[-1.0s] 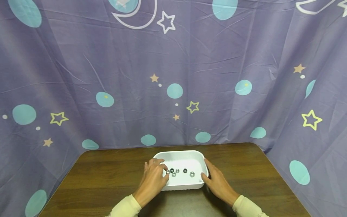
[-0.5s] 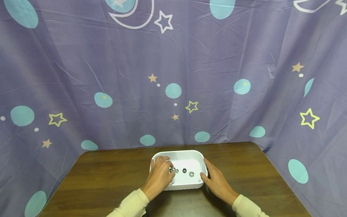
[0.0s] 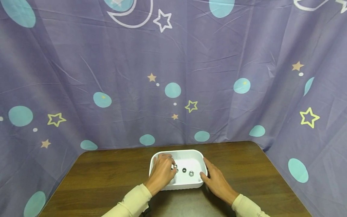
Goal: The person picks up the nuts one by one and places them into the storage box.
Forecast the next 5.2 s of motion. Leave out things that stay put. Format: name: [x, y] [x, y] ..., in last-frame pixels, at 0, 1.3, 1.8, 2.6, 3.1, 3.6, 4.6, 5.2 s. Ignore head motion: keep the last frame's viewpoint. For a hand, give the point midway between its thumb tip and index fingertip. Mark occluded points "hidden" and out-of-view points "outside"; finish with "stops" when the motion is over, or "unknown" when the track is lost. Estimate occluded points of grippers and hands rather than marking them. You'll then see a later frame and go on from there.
small silver hex nut: [175, 166] [181, 166] [184, 164] [186, 162] [189, 163] [192, 166] [195, 168] [194, 168]
left hand: [170, 169] [175, 168] [177, 167] [179, 164] [183, 164] [185, 166] [187, 168] [189, 167]

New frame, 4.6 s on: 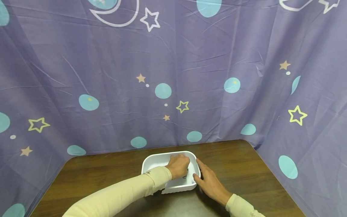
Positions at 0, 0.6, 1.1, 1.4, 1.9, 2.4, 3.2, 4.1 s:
left hand: [180, 169] [182, 169] [181, 168] [179, 168] [173, 173] [169, 173] [155, 171] [141, 173]

